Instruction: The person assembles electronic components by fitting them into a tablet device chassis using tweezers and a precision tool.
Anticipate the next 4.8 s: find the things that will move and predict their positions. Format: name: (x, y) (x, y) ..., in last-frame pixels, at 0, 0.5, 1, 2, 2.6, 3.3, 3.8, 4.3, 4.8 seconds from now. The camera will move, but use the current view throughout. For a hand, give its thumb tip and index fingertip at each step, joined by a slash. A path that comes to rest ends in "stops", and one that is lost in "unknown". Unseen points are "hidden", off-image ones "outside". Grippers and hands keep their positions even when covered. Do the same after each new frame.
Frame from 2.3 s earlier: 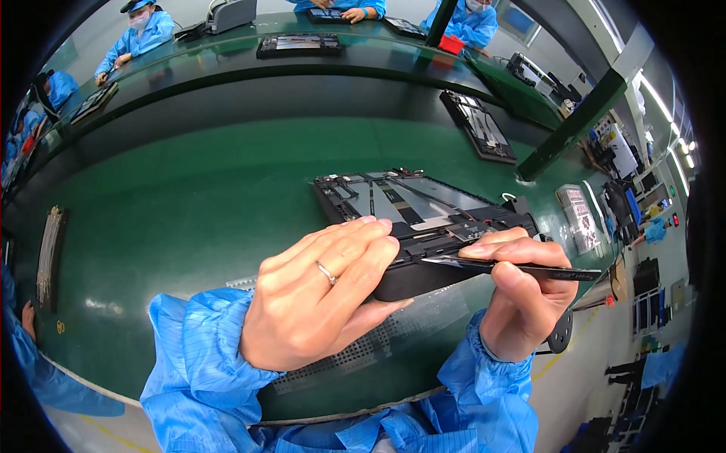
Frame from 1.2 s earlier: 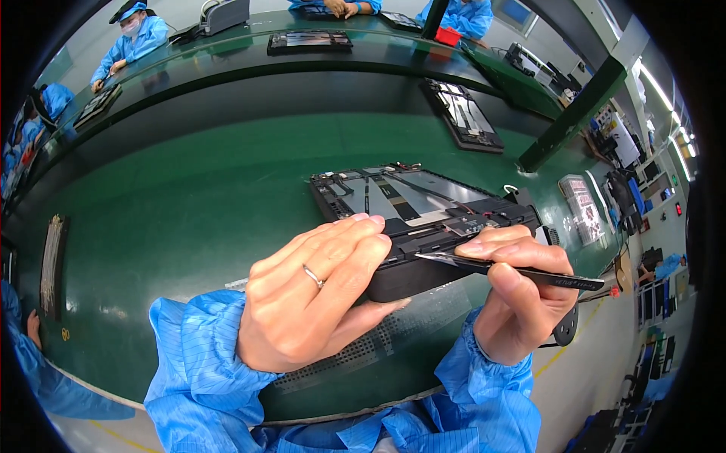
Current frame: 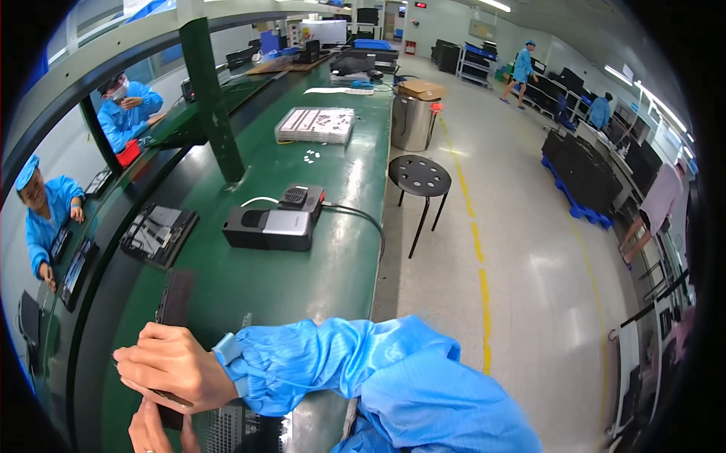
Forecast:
black tweezers: (170, 398) (186, 262) (182, 236) (267, 372) (257, 369) (185, 352) (188, 351) (185, 356) (205, 383)
black tablet chassis: (172, 323) (188, 320) (178, 318) (235, 358) (230, 354) (215, 343) (215, 345) stops
left hand: (175, 413)/(145, 403) (165, 395)/(143, 380) (154, 409)/(129, 394) (245, 432)/(236, 427) (242, 430)/(233, 426) (213, 428)/(171, 413) unknown
right hand: (134, 387)/(126, 373) (154, 272)/(148, 259) (193, 226)/(188, 224) (268, 389)/(262, 384) (259, 376)/(256, 376) (186, 354)/(176, 349) (189, 355)/(179, 348) (186, 361)/(178, 355) (210, 394)/(187, 388)

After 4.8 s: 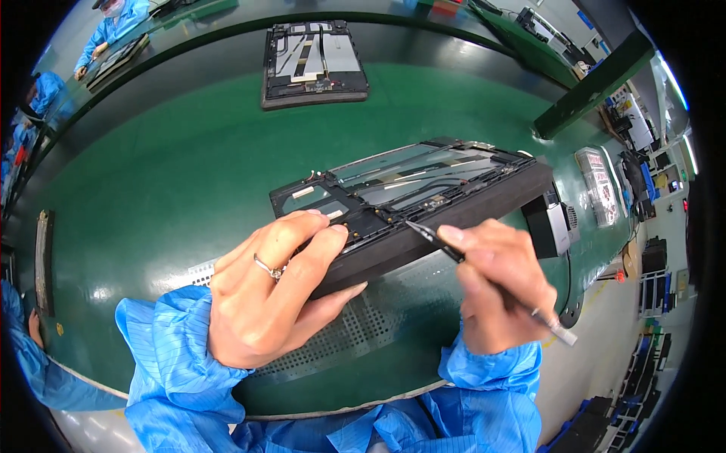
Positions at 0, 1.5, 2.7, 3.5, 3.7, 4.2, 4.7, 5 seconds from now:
black tweezers: (488, 277) (470, 246) (426, 261) (444, 94) (415, 74) (363, 69) (505, 97) (601, 198)
black tablet chassis: (406, 204) (167, 84) (108, 116) stops
black tablet chassis: (313, 63) (313, 63) (313, 63) (202, 81) (251, 68) (298, 59) (380, 78) (447, 147)
left hand: (333, 283)/(338, 228) (179, 112)/(160, 91) (315, 315)/(351, 282) (174, 117)/(170, 102) (223, 103)/(225, 88) (283, 126)/(270, 94) (329, 143)/(342, 103) (349, 203)/(381, 152)
right hand: (441, 273)/(468, 255) (444, 246)/(446, 228) (400, 269)/(398, 258) (447, 87)/(434, 85) (405, 71)/(398, 70) (348, 67)/(348, 64) (513, 94)/(496, 86) (618, 193)/(608, 178)

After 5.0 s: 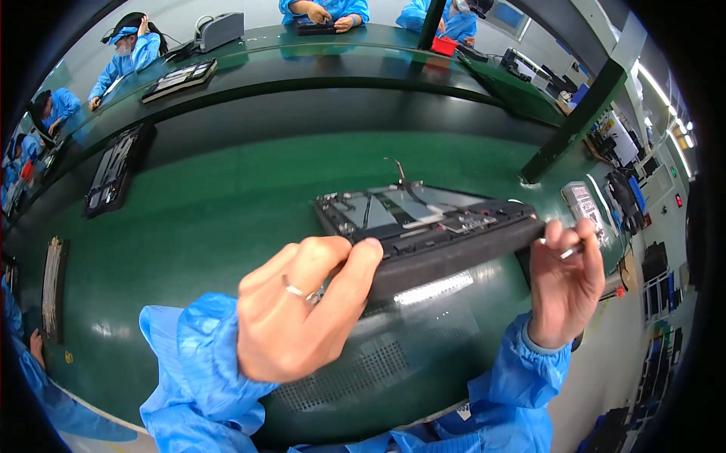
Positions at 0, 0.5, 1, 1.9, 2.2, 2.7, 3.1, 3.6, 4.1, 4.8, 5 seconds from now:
black tweezers: (571, 248) (536, 294) (534, 283) (534, 271) (534, 269) (589, 216) (592, 186) (573, 185) (462, 351) (455, 352) (459, 341)
black tablet chassis: (422, 230) (434, 245) (440, 242) (442, 239) (440, 236) (481, 220) (472, 212) (422, 248) (389, 280) (385, 280) (382, 276)
left hand: (341, 280)/(365, 243) (377, 307)/(401, 274) (394, 298)/(417, 265) (391, 290)/(425, 256) (413, 290)/(439, 271) (494, 298)/(518, 234) (374, 223)/(390, 198) (350, 300)/(383, 270) (356, 346)/(368, 336) (344, 358)/(367, 331) (351, 352)/(358, 341)
right hand: (587, 240)/(577, 229) (519, 304)/(532, 281) (515, 290)/(524, 268) (513, 277)/(524, 259) (507, 278)/(517, 255) (578, 200)/(585, 187) (585, 186)/(586, 166) (572, 177)/(563, 166) (441, 364)/(436, 353) (438, 362)/(432, 354) (452, 346)/(447, 343)

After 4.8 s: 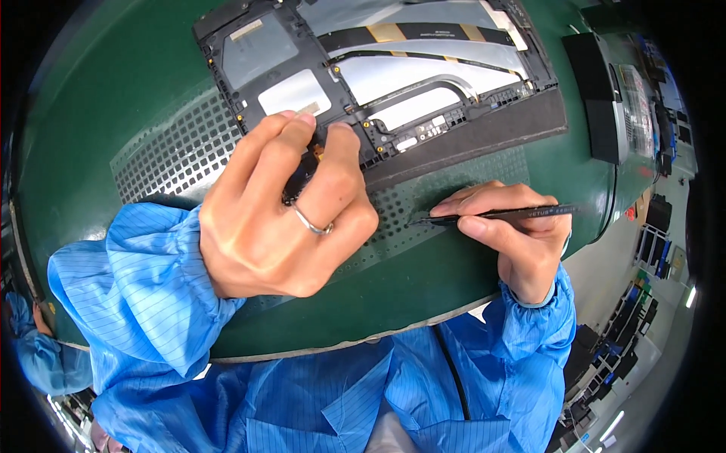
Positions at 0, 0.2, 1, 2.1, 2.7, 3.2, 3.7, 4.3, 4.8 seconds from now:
black tweezers: (497, 215) (511, 200) (602, 124) (606, 119) (608, 115) (604, 164) (573, 282) (525, 185) hidden
black tablet chassis: (380, 82) (370, 67) outside outside outside outside outside hidden outside
left hand: (306, 205)/(339, 156) (313, 196)/(321, 175) (278, 157)/(297, 87) (255, 161)/(261, 87) (253, 165)/(258, 85) (248, 172)/(240, 97) (201, 130)/(179, 65) unknown
right hand: (466, 226)/(458, 211) (497, 206)/(488, 197) (588, 134)/(572, 82) (585, 131)/(574, 71) (589, 131)/(576, 69) (534, 163)/(557, 100) (507, 233)/(600, 241) (495, 152)/(533, 139) outside

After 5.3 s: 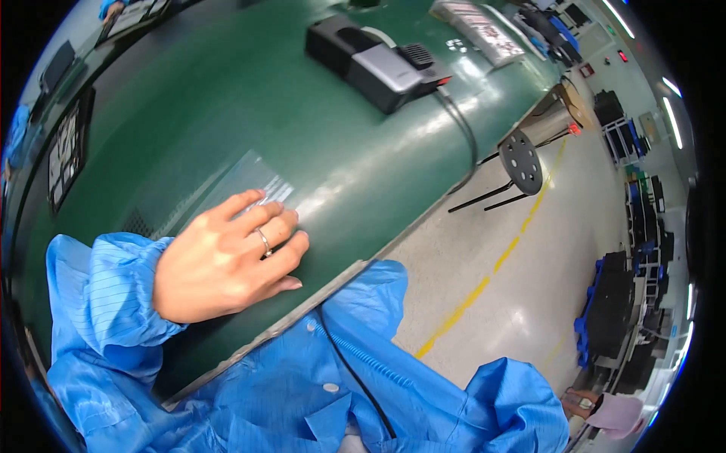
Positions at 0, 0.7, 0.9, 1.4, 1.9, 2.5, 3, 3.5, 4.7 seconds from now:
black tweezers: hidden hidden hidden (595, 113) (516, 49) (515, 44) (515, 46) (520, 45) (466, 17)
clear plastic tray of small wired components: (479, 29) (479, 29) (479, 29) (479, 29) (479, 29) (461, 28) (462, 29) (467, 20) (468, 30)
left hand: (282, 281)/(299, 238) (388, 191)/(421, 154) (423, 145)/(453, 110) (477, 117)/(481, 93) (501, 66)/(482, 50) (470, 55)/(451, 50) (477, 55)/(461, 51) (481, 37)/(465, 29) (459, 38)/(437, 35)
right hand: outside outside outside/(548, 442) (590, 101)/(584, 95) (511, 45)/(511, 45) (507, 46)/(511, 51) (506, 47)/(512, 54) (508, 40)/(512, 48) (460, 18)/(467, 26)

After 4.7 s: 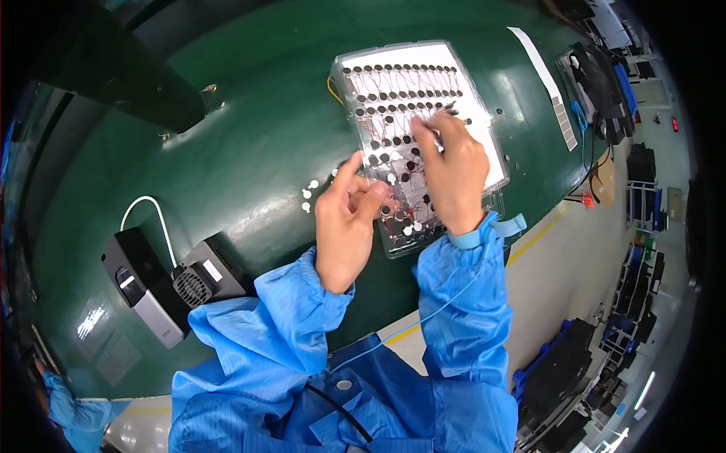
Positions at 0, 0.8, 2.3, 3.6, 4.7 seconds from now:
black tweezers: (437, 117) (402, 133) (392, 104) (485, 170) (503, 224)
clear plastic tray of small wired components: (417, 159) (411, 159) (429, 162) (418, 156) (445, 152)
left hand: (380, 186)/(363, 154) (398, 209)/(381, 169) (392, 208)/(370, 178) (429, 124)/(420, 84) (455, 209)/(472, 196)
right hand: (417, 125)/(433, 134) (400, 141)/(409, 138) (405, 113)/(408, 114) (481, 171)/(487, 160) (488, 217)/(499, 204)

